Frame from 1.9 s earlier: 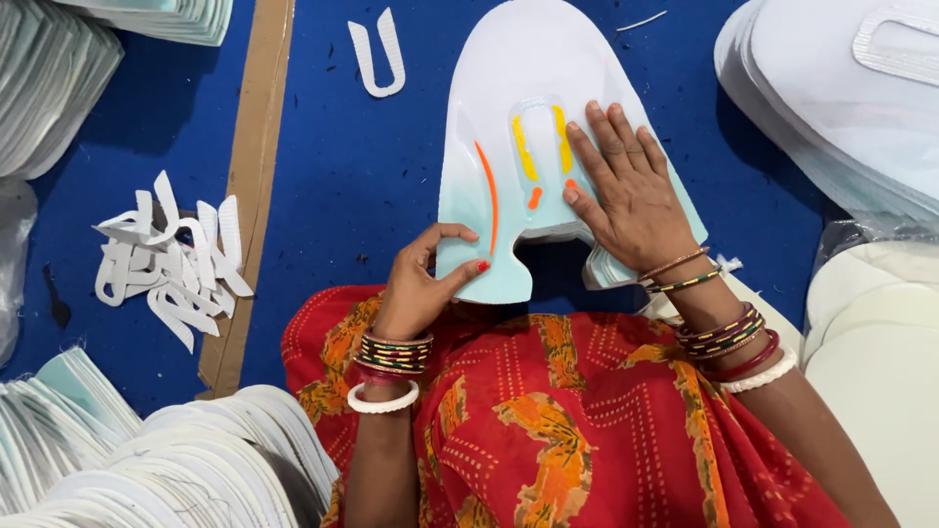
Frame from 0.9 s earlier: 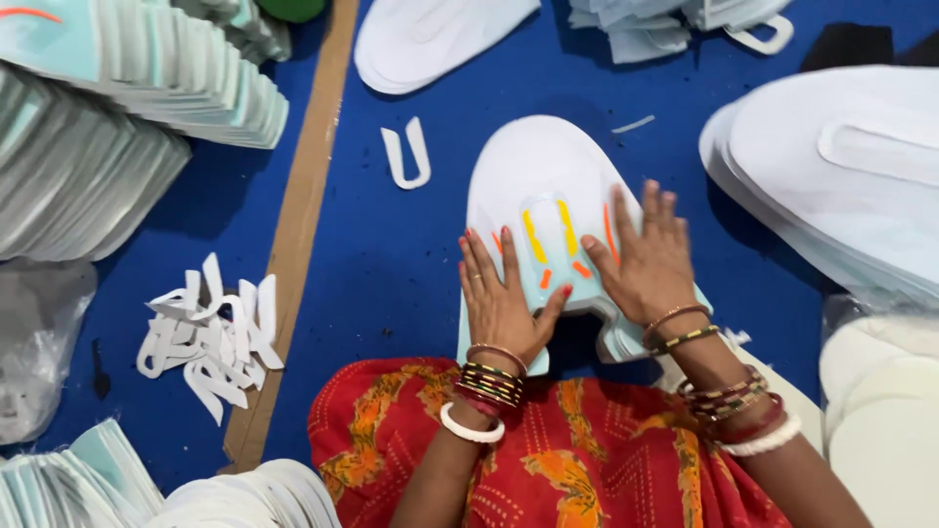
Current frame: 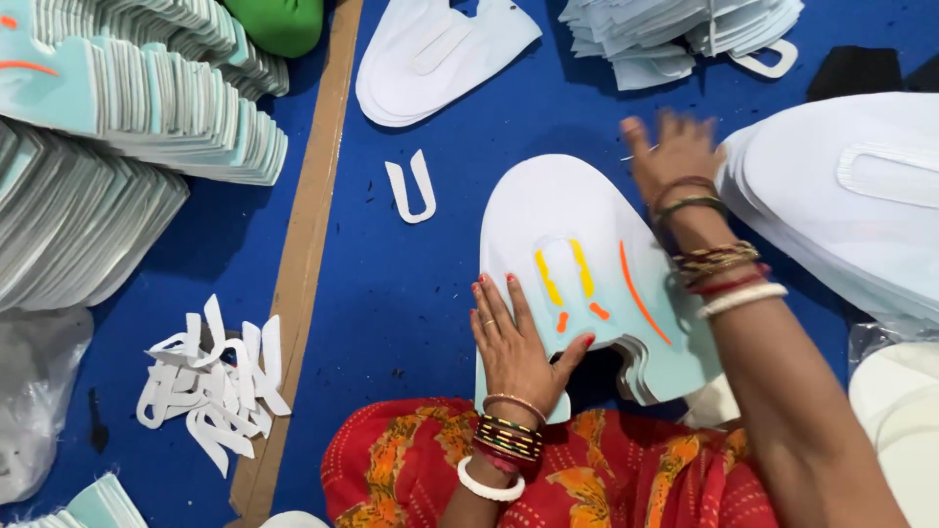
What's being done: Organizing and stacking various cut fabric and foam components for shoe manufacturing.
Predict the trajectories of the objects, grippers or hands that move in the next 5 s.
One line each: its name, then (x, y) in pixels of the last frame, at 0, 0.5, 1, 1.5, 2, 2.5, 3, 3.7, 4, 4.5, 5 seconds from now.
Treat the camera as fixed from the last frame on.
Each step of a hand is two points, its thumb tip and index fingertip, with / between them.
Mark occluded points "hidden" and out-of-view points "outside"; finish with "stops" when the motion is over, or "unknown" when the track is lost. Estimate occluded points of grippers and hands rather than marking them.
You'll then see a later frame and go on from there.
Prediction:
cream foam shoe lining: (913, 477) (913, 477) outside outside outside (562, 332) (553, 316) stops
white and mint printed shoe upper: (851, 188) (851, 188) (851, 188) (851, 188) (851, 188) (851, 188) (851, 188) (851, 188) (913, 227) outside (758, 511)
left hand: (591, 335)/(506, 276) (595, 352)/(515, 287) (587, 355)/(512, 285) (586, 355)/(507, 288) (543, 398)/(474, 320) (493, 375)/(464, 323) (475, 365)/(464, 330) (404, 373)/(390, 349) (405, 379)/(379, 357) (431, 387)/(404, 353) outside/(581, 438)
right hand: (627, 121)/(659, 111) (570, 271)/(588, 213) outside outside outside (631, 280)/(639, 254) (648, 280)/(638, 259) (758, 257)/(778, 247) (806, 229)/(810, 226) outside (902, 492)/(883, 409)

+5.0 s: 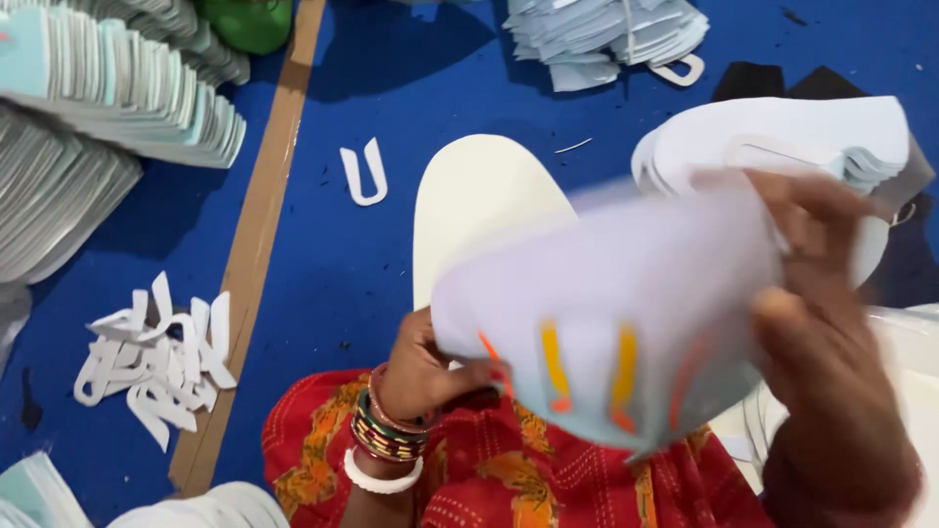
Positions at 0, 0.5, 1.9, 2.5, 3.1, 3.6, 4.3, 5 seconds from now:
white and mint printed shoe upper: (616, 308) (466, 254) (488, 238) (489, 237) (488, 240) (489, 234) (491, 231) (498, 253)
left hand: (506, 379)/(505, 308) (422, 339)/(405, 276) (461, 305)/(413, 247) (464, 305)/(411, 247) (462, 304)/(410, 251) (449, 349)/(415, 280) (448, 352)/(423, 343) (513, 293)/(446, 234)
right hand: (720, 290)/(718, 244) (588, 295)/(584, 257) (569, 259)/(585, 224) (566, 263)/(586, 201) (605, 244)/(610, 225) (491, 282)/(496, 213) (490, 278)/(492, 214) (529, 220)/(550, 163)

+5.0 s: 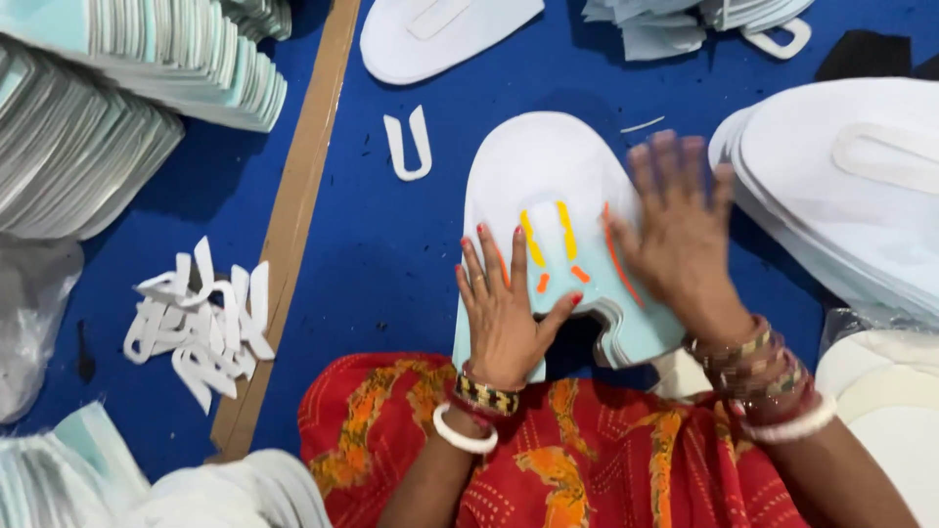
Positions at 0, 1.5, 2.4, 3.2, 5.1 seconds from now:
cream foam shoe lining: hidden outside hidden (606, 277) (569, 269)
left hand: (579, 300)/(514, 230) (586, 329)/(517, 263) (547, 337)/(517, 290) (531, 307)/(499, 268) (760, 354)/(712, 194)
right hand: (603, 221)/(634, 160) (624, 239)/(636, 185) unknown

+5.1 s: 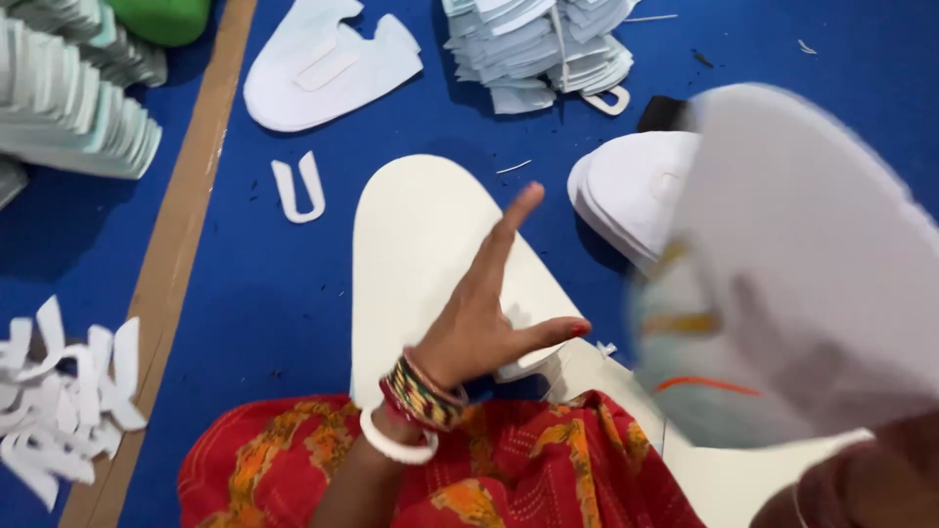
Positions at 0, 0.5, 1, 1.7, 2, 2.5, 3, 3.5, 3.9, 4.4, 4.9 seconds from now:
white and mint printed shoe upper: hidden (479, 327) (447, 296) (431, 265) (433, 265) (433, 266) (434, 262) (434, 263) (433, 262) (431, 266) (429, 256)
left hand: (577, 329)/(536, 199) (395, 367)/(401, 294) (356, 317)/(340, 256) (394, 331)/(348, 260) (396, 330)/(347, 261) (394, 328)/(348, 260) (396, 328)/(348, 258) (398, 328)/(347, 258) (395, 328)/(346, 259) (392, 349)/(340, 275) (377, 369)/(372, 346)

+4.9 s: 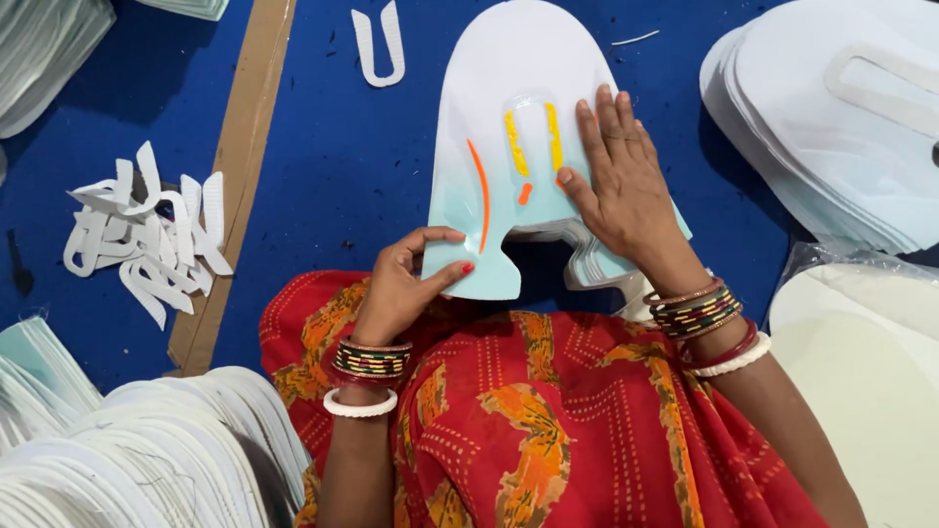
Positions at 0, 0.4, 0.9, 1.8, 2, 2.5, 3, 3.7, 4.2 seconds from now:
cream foam shoe lining: (866, 411) (866, 411) (866, 411) (866, 411) (866, 411) (837, 463) (726, 138) (551, 165) (550, 164)
white and mint printed shoe upper: (848, 110) (848, 110) (848, 110) (848, 110) (848, 110) (848, 110) (848, 110) (848, 110) (909, 111)
left hand: (469, 266)/(464, 242) (465, 256)/(439, 240) (550, 202)/(474, 126) (556, 231)/(464, 137) (550, 225)/(464, 126) (550, 235)/(452, 136) (423, 178)/(446, 129) (484, 235)/(428, 187) (474, 225)/(424, 168)
right hand: (564, 173)/(586, 103) (565, 177)/(586, 108) (535, 181)/(556, 106) (540, 141)/(561, 77) (715, 218)/(772, 171) (881, 454)/(938, 468) (876, 40)/outside (707, 115)/(724, 98) (782, 119)/(788, 120)

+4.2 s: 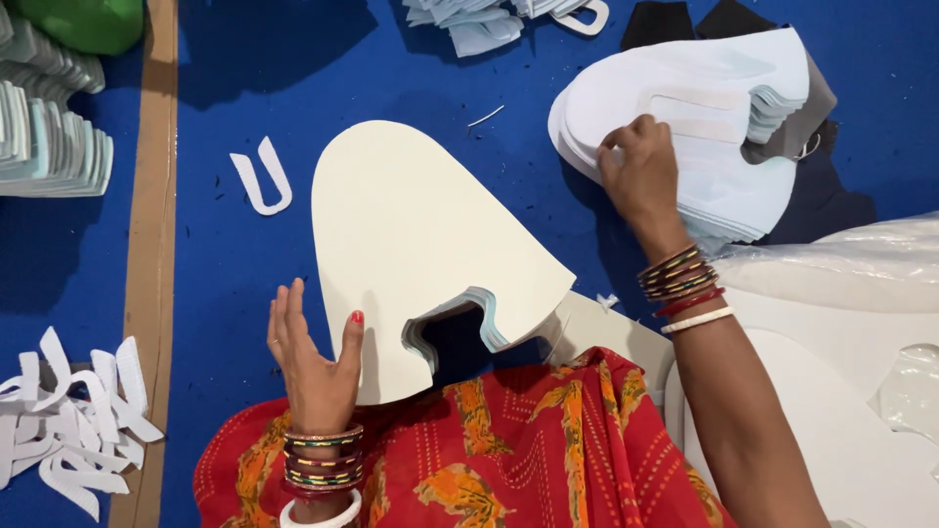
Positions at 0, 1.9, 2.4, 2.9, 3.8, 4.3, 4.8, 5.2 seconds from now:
white and mint printed shoe upper: (687, 125) hidden hidden (541, 142) (402, 247) (417, 257) (436, 270) (396, 250)
white and mint printed shoe upper: hidden (688, 120) (684, 120) (597, 191) stops
left hand: (362, 319)/(297, 282) (591, 146)/(566, 154) (704, 146)/(656, 41) (450, 262)/(441, 210) (349, 303)/(313, 257) (406, 330)/(291, 270) (325, 355)/(328, 265) (353, 307)/(323, 271)

